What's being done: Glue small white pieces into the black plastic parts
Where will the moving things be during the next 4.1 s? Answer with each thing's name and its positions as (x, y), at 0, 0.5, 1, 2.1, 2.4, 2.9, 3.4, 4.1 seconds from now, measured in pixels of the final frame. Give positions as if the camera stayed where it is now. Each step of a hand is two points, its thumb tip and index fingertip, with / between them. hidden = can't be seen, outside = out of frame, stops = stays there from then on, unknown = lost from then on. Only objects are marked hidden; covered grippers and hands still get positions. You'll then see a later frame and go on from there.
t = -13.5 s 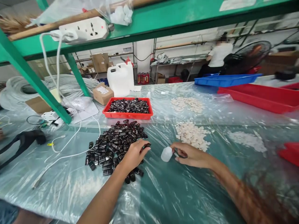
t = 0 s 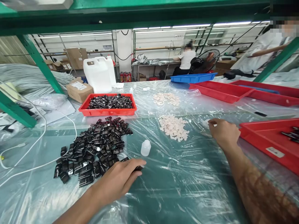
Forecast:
black plastic part: (139, 167) (146, 175) (146, 175) (145, 177) (146, 178) (146, 181) hidden hidden
left hand: (139, 173)/(144, 165) (145, 178)/(143, 172) (147, 178)/(143, 176) (147, 181)/(145, 179) (147, 182)/(144, 181) (148, 187)/(147, 183) unknown
right hand: (210, 121)/(207, 123) (149, 170)/(148, 173) (146, 169)/(144, 171) (143, 173)/(147, 175) (145, 171)/(148, 179) (151, 181)/(148, 182) (155, 172)/(142, 159) (156, 141)/(148, 139)

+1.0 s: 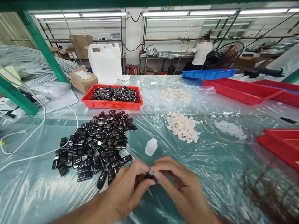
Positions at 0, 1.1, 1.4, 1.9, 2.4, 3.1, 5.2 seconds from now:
translucent glue bottle: (151, 147) (151, 147) (151, 147) (151, 147) (151, 147) (151, 147) (160, 146)
left hand: (151, 181)/(147, 178) (150, 184)/(149, 182) (150, 185)/(147, 183) (151, 189)/(150, 185) unknown
right hand: (152, 173)/(150, 176) (149, 178)/(153, 179) (151, 175)/(154, 184) (156, 187)/(154, 188) (162, 177)/(148, 161) (163, 140)/(153, 137) (159, 151)/(154, 143)

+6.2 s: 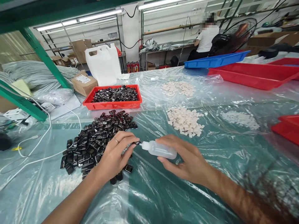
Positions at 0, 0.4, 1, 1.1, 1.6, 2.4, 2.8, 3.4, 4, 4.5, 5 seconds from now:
translucent glue bottle: (160, 149) (165, 155) (166, 153) (166, 152) (163, 160) (167, 141) (165, 142) (160, 148) (161, 154) (162, 154) (163, 156)
black plastic part: (136, 142) (140, 146) (140, 148) (140, 149) (141, 149) (133, 148) (133, 145) (134, 147) (134, 149) stops
left hand: (134, 145)/(139, 141) (137, 148)/(143, 144) (137, 148)/(145, 146) (137, 148)/(145, 146) (137, 149)/(145, 146) (135, 151)/(136, 148) (136, 148)/(141, 143) (137, 149)/(136, 147) (137, 150)/(138, 149) stops
right hand: (160, 155)/(154, 143) (164, 157)/(160, 148) (164, 160)/(160, 147) (164, 161)/(161, 147) (169, 173)/(161, 150) (169, 140)/(167, 139) (168, 140)/(165, 140) (158, 150)/(158, 145) (163, 159)/(159, 152) (165, 157)/(161, 151) (163, 159)/(160, 151)

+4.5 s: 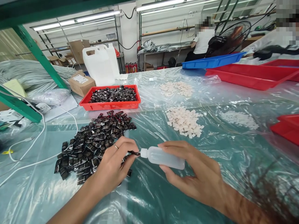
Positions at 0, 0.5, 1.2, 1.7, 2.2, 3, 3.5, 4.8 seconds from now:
translucent glue bottle: (163, 157) (164, 159) (164, 162) (166, 162) (176, 155) (152, 149) stops
black plastic part: (135, 153) (134, 154) (136, 154) (136, 154) (135, 153) (138, 158) (142, 162) hidden
left hand: (136, 154)/(140, 153) (135, 154)/(139, 153) (136, 153)/(140, 154) (138, 154)/(140, 153) (139, 154)/(138, 152) (143, 163)/(138, 156) (146, 168)/(142, 160) unknown
right hand: (166, 161)/(161, 154) (164, 163)/(161, 154) (167, 169)/(158, 161) (168, 168)/(160, 159) (173, 159)/(173, 150) (160, 149)/(154, 134) (184, 127)/(181, 131) (153, 176)/(153, 173)

